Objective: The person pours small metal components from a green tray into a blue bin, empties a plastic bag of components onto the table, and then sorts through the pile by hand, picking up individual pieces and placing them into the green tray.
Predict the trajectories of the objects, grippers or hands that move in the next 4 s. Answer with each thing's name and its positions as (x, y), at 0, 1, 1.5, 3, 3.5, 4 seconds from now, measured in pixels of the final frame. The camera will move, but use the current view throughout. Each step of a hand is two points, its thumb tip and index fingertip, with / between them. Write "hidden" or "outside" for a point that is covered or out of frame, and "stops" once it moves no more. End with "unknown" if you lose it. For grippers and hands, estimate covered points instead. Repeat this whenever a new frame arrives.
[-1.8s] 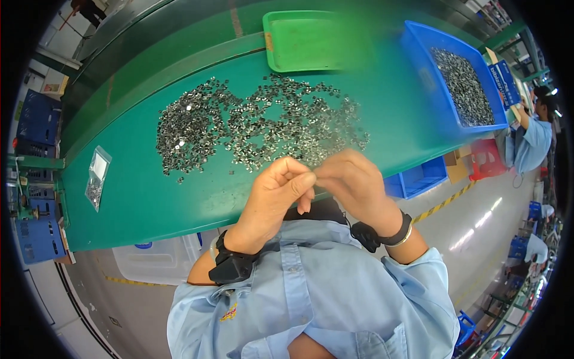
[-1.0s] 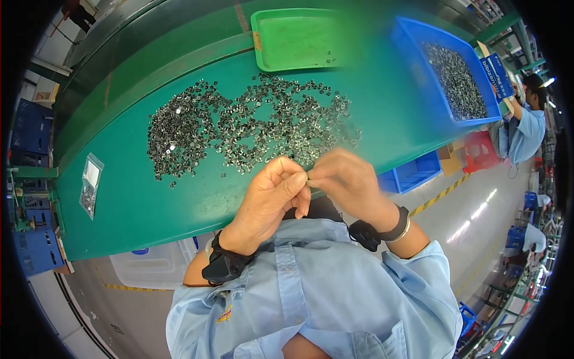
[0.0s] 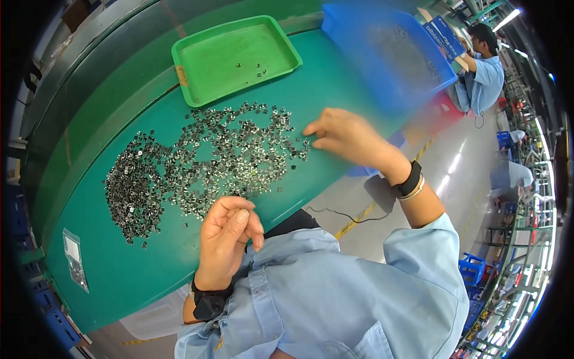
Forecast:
small metal component: (306, 142) (295, 148) (261, 195) (257, 199) (257, 206) (260, 204)
left hand: (240, 212)/(249, 206) (257, 200)/(262, 193) (249, 196)/(261, 189) (245, 203)/(257, 196) (247, 207)/(253, 206) (246, 205)/(254, 206)
right hand: (316, 143)/(311, 132) (301, 154)/(289, 115) (267, 201)/(239, 172) (265, 201)/(264, 193) (266, 211)/(264, 204) (268, 206)/(267, 201)

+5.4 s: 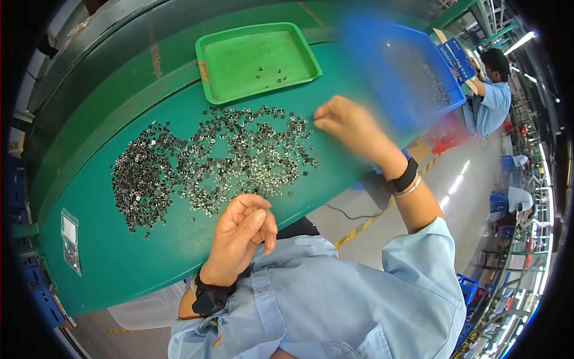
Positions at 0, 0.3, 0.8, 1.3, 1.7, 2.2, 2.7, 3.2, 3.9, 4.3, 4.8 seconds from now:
small metal component: (309, 134) (309, 134) (279, 194) (271, 200) (273, 209) (277, 207) (274, 211) (278, 70) hidden hidden hidden
small metal component: hidden hidden hidden hidden hidden hidden hidden hidden (301, 121) (300, 125) (271, 196)
left hand: (256, 210)/(265, 203) (258, 210)/(267, 203) (272, 196)/(280, 190) (260, 202)/(270, 198) (263, 207)/(270, 209) (263, 205)/(270, 210) (260, 208)/(268, 208) (249, 202)/(260, 195) (250, 207)/(256, 201) (251, 211)/(256, 203) (261, 200)/(272, 191)
right hand: (319, 121)/(319, 113) (316, 136)/(317, 128) (290, 198)/(290, 189) (280, 204)/(280, 196) (278, 213)/(280, 205) (283, 212)/(284, 204) (278, 214)/(280, 210) (289, 68)/(289, 66) (309, 125)/(305, 118) (304, 134)/(304, 125) (281, 197)/(276, 189)

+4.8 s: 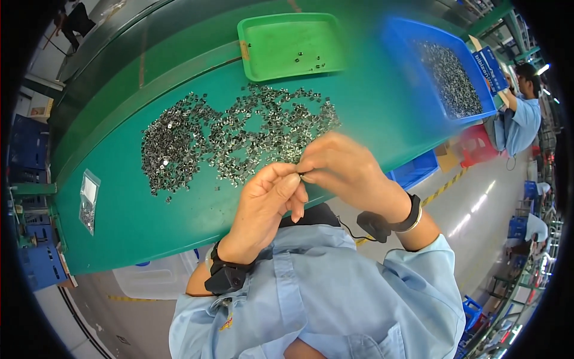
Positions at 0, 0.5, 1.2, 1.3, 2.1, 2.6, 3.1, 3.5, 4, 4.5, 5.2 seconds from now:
small metal component: (300, 173) (293, 176) (300, 188) (299, 192) (311, 123) hidden hidden hidden hidden hidden hidden
small metal component: hidden hidden hidden hidden hidden hidden (341, 138) (307, 174) (299, 179) (303, 187) (308, 190)
left hand: (289, 177)/(301, 170) (283, 177)/(294, 175) (290, 184)/(294, 189) (288, 186)/(293, 190) (282, 175)/(293, 172) (282, 187)/(291, 183) (299, 183)/(304, 179) (298, 176)/(307, 172) (288, 177)/(300, 177) (293, 180)/(299, 185) (294, 184)/(301, 188)
right hand: (309, 176)/(306, 166) (302, 182)/(300, 174) (307, 193)/(306, 186) (306, 194)/(307, 188) (314, 123)/(317, 114) (356, 116)/(355, 111) (348, 145)/(346, 134) (316, 179)/(315, 169) (309, 183)/(309, 172) (307, 194)/(310, 182) (312, 193)/(313, 184)

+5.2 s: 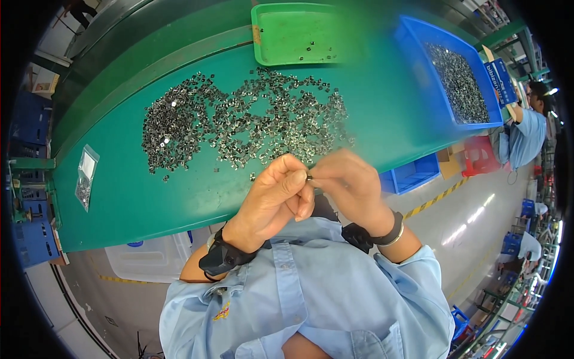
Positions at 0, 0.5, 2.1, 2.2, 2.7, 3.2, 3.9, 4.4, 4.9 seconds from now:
small metal component: (309, 178) (337, 90) hidden hidden hidden hidden hidden hidden hidden
small metal component: hidden hidden (281, 164) (280, 164) (288, 164) (300, 174) (304, 175) (329, 82) hidden
left hand: (296, 170)/(302, 175) (288, 159)/(298, 158) (268, 162)/(287, 164) (270, 162)/(288, 164) (276, 160)/(290, 166) (290, 168)/(296, 175) (290, 169)/(297, 175) (285, 160)/(296, 158) (285, 170)/(294, 167)
right hand: (313, 182)/(315, 172) (339, 89)/(340, 84) (290, 171)/(287, 157) (290, 170)/(287, 157) (296, 171)/(296, 161) (304, 180)/(306, 169) (307, 181)/(310, 172) (332, 85)/(334, 78) (369, 130)/(366, 121)

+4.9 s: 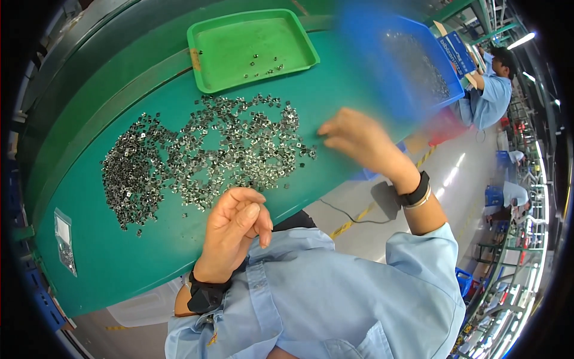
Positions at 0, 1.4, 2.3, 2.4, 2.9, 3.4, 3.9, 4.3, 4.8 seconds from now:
small metal component: hidden (272, 194) (280, 202) (280, 203) (280, 195) (284, 42) hidden hidden hidden
small metal component: hidden hidden hidden hidden hidden hidden (310, 151) (312, 161) (278, 189)
left hand: (251, 204)/(259, 197) (259, 193)/(270, 193) (265, 199)/(273, 201) (265, 200)/(273, 202) (264, 194)/(275, 196) (256, 204)/(269, 199) (260, 203)/(271, 200) (277, 190)/(287, 187) (263, 191)/(280, 184)
right hand: (329, 138)/(324, 129) (282, 197)/(280, 189) (286, 205)/(288, 198) (285, 206)/(287, 199) (286, 198)/(288, 191) (291, 49)/(291, 45) (322, 157)/(323, 148) (316, 168)/(319, 157) (285, 197)/(284, 181)

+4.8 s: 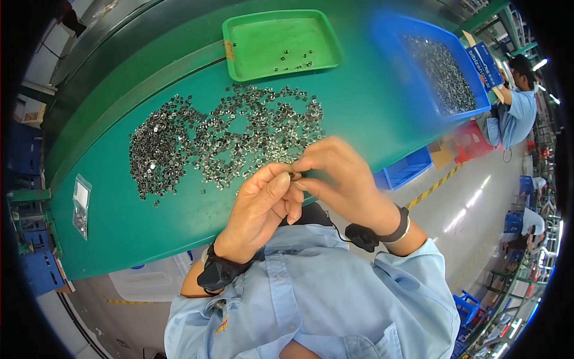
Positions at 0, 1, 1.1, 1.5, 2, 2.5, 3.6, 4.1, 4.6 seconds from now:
small metal component: (294, 175) (281, 170) (281, 168) (281, 166) (282, 173) (280, 177) (287, 189) (291, 187) (289, 195)
left hand: (280, 175)/(298, 170) (268, 167)/(283, 170) (268, 167)/(282, 170) (268, 169)/(281, 168) (274, 177)/(277, 169) (272, 176)/(279, 174) (275, 186)/(283, 184) (276, 184)/(284, 186) (275, 189)/(282, 193)
right hand: (301, 184)/(300, 167) (288, 173)/(288, 164) (288, 173)/(287, 163) (289, 171)/(288, 159) (291, 179)/(289, 167) (290, 180)/(288, 171) (292, 195)/(293, 185) (295, 193)/(297, 184) (293, 195)/(296, 189)

